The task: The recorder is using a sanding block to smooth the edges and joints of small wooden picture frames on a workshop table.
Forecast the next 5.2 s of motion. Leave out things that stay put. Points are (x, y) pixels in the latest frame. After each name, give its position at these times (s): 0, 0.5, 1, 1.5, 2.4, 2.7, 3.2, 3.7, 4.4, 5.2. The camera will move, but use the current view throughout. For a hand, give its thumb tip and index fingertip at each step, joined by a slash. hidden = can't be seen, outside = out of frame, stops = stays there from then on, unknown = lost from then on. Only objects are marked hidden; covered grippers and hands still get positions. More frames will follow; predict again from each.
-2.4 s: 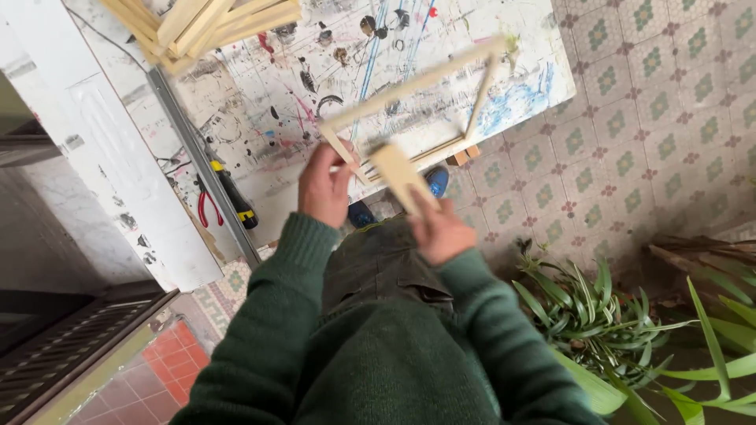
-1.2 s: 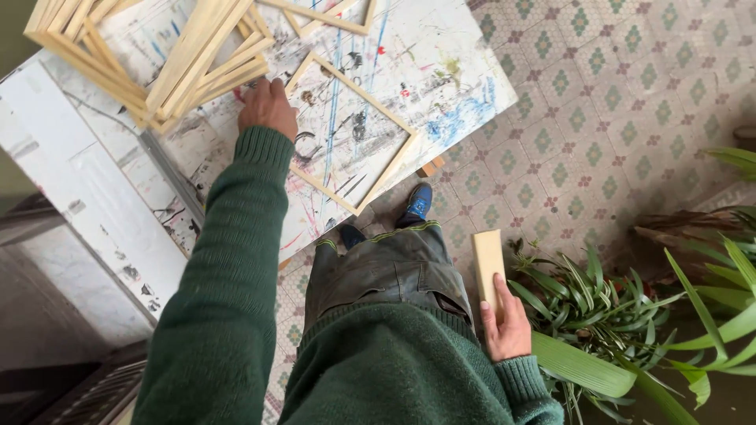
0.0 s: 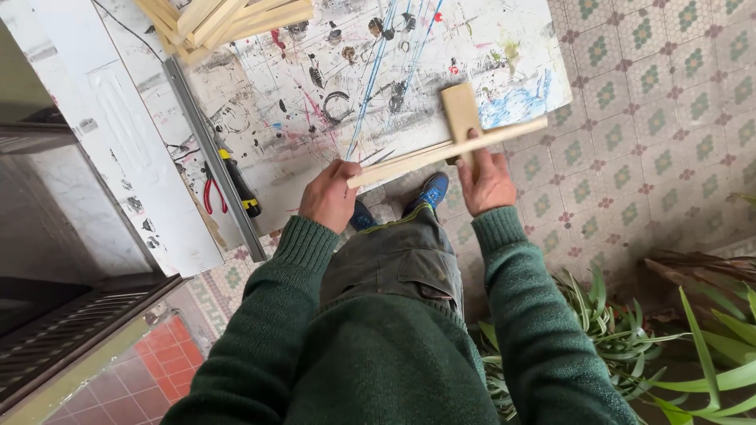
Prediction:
wooden sanding block: (463, 120) (437, 149) (457, 121) (453, 119) (458, 120) (395, 167) (411, 168) (428, 165) (409, 119) (447, 132)
small wooden picture frame: (443, 151) (439, 155) (445, 148) (445, 146) (444, 140) (442, 142) (442, 144) (446, 144) (444, 141) (451, 135)
right hand: (462, 160)/(477, 128) (438, 191)/(448, 160) (453, 166)/(468, 135) (452, 167)/(463, 134) (446, 174)/(459, 143) (401, 210)/(407, 178) (417, 208)/(422, 178) (425, 205)/(432, 175) (403, 166)/(416, 134) (441, 176)/(456, 145)

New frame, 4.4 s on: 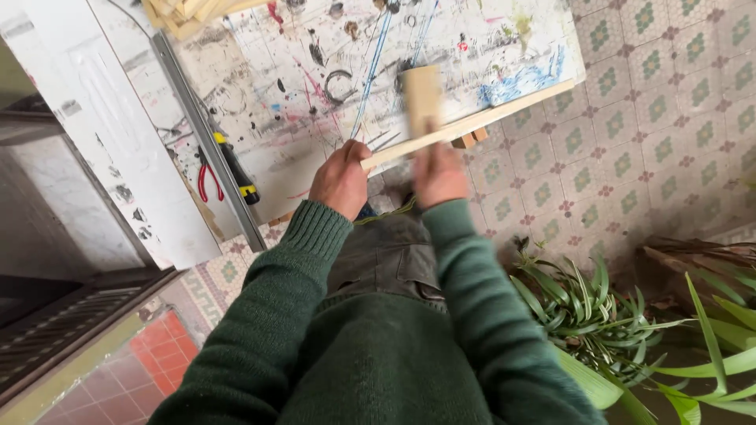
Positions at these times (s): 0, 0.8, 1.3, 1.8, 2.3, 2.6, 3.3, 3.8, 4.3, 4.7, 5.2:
wooden sanding block: (423, 105) (462, 118) (451, 116) (441, 114) (419, 113) (457, 123) (394, 115) (406, 183) (470, 86) (492, 100) (471, 94)
small wooden picture frame: (463, 126) (472, 120) (471, 123) (467, 126) (463, 112) (474, 112) (473, 110) (475, 109) (478, 108) (478, 104) (427, 69)
left hand: (365, 167)/(365, 158) (366, 166)/(368, 154) (362, 167)/(368, 156) (359, 170)/(366, 157) (370, 162)/(365, 157) (372, 161)/(371, 153) (371, 159)/(369, 155) (372, 158)/(370, 150) (368, 160)/(376, 146) (375, 158)/(375, 151) (363, 119)/(354, 107)
right hand: (415, 154)/(431, 121) (455, 164)/(472, 132) (445, 165)/(460, 135) (434, 162)/(450, 131) (416, 161)/(434, 129) (446, 175)/(458, 142) (398, 164)/(408, 133) (404, 216)/(411, 185) (457, 134)/(473, 100) (479, 151)/(492, 121) (467, 145)/(483, 111)

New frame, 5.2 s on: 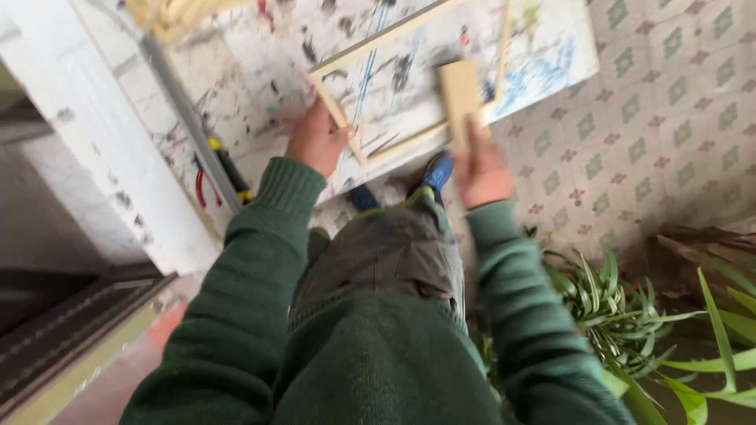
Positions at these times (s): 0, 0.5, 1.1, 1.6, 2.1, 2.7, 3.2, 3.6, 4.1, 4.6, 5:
wooden sanding block: (461, 102) (434, 101) (382, 139) (385, 156) (369, 154) (436, 107) (401, 130) (452, 118) (460, 108) (392, 156) (445, 120)
small wooden picture frame: (416, 77) (395, 70) (400, 74) (398, 72) (400, 75) (400, 70) (408, 76) (402, 85) (398, 94) (406, 106) (402, 105)
left hand: (351, 128)/(342, 116) (333, 125)/(326, 111) (337, 122)/(331, 107) (336, 121)/(332, 104) (338, 120)/(332, 104) (336, 124)/(328, 111) (344, 128)/(333, 109) (339, 132)/(331, 118) (338, 145)/(329, 133) (340, 148)/(332, 139) (338, 154)/(330, 146)
right hand: (458, 154)/(474, 119) (428, 156)/(443, 121) (394, 180)/(404, 146) (390, 199)/(398, 166) (370, 203)/(379, 167) (426, 155)/(445, 121) (408, 175)/(414, 137) (468, 159)/(469, 123) (479, 153)/(478, 115) (416, 185)/(412, 149) (455, 165)/(461, 127)

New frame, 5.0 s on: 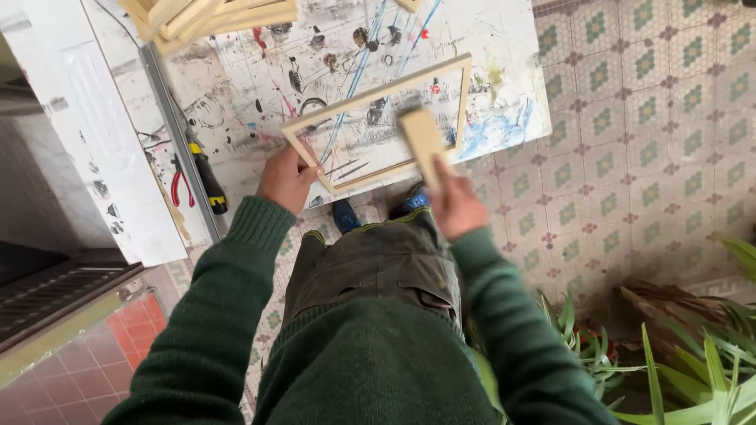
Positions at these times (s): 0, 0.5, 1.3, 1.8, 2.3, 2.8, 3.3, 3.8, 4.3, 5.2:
wooden sanding block: (425, 148) (435, 133) (442, 164) (426, 171) (427, 149) (419, 141) (391, 140) (372, 143) (361, 149) (463, 119)
small wooden picture frame: (385, 130) (421, 151) (448, 169) (437, 170) (425, 167) (426, 160) (428, 157) (433, 156) (435, 156) (403, 89)
left hand: (319, 167)/(312, 160) (349, 182)/(342, 168) (345, 198)/(353, 197) (338, 206)/(345, 199) (326, 206)/(332, 200) (321, 192)/(332, 185) (328, 193)/(333, 181) (326, 191)/(334, 180) (331, 191)/(336, 185) (331, 139)/(323, 124)
right hand: (430, 191)/(439, 156) (431, 182)/(446, 149) (449, 209)/(459, 176) (424, 209)/(437, 179) (415, 194)/(425, 164) (414, 186)/(429, 154) (386, 184)/(404, 154) (377, 187)/(392, 158) (366, 189)/(379, 157) (456, 164)/(475, 131)

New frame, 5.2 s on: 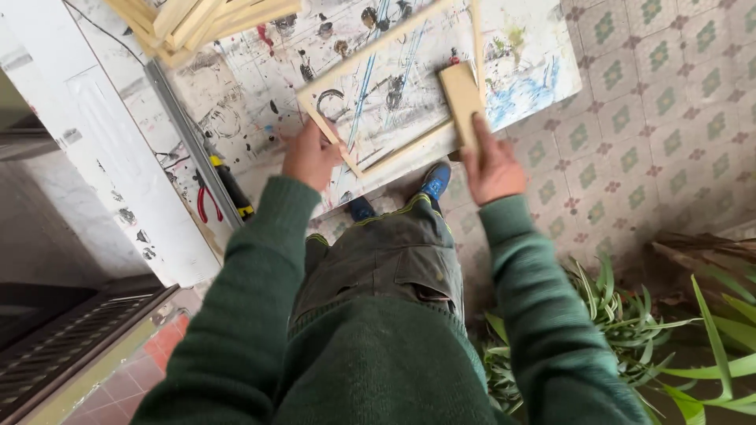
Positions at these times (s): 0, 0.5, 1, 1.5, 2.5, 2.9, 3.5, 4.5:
wooden sanding block: (465, 105) (425, 131) (503, 210) (472, 218) (430, 130) (437, 148) (378, 160) (394, 174)
small wooden picture frame: (402, 85) (381, 87) (385, 97) (399, 87) (448, 158) (452, 157) stops
left hand: (339, 145)/(330, 132) (331, 140)/(324, 128) (329, 100)/(310, 89) (332, 93)/(324, 79) (354, 203)/(363, 192) stops
right hand: (465, 150)/(478, 115) (427, 177)/(436, 141) (502, 249)/(516, 215) (479, 259)/(489, 222) (432, 178)/(445, 146) (430, 195)/(439, 165) (392, 203)/(404, 170) (401, 216)/(409, 187)

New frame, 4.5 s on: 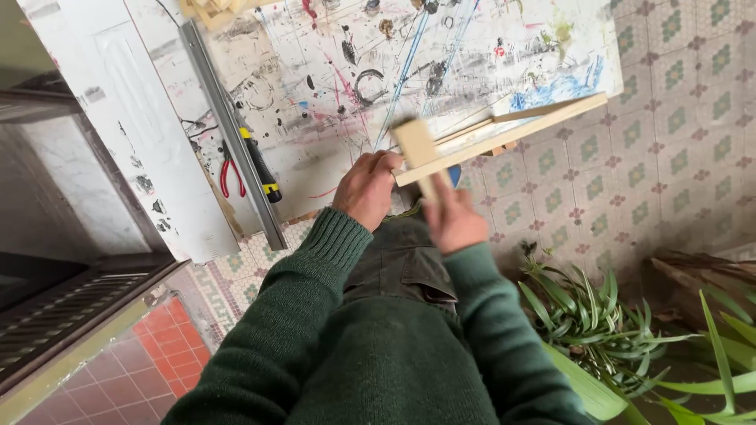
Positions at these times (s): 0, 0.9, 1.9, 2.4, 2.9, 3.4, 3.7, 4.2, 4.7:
wooden sanding block: (422, 158) (416, 179) (478, 142) (475, 116) (470, 113) (458, 117) (457, 153) (471, 133) (457, 113)
small wooden picture frame: (491, 137) (491, 134) (489, 148) (482, 139) (478, 137) (474, 136) (423, 79) (415, 66) (413, 62)
left hand: (388, 178)/(395, 168) (388, 176)/(396, 165) (382, 179)/(396, 166) (384, 178)/(396, 168) (388, 173)/(396, 165) (393, 167)/(396, 162) (372, 127)/(367, 112) (366, 115)/(360, 95) (368, 111)/(364, 91)
right hand: (425, 202)/(436, 172) (413, 221)/(424, 187) (467, 184)/(480, 156) (469, 167)/(485, 134) (468, 161)/(483, 128) (459, 168)/(473, 135) (465, 195)/(473, 162) (462, 181)/(473, 146) (452, 163)/(468, 127)

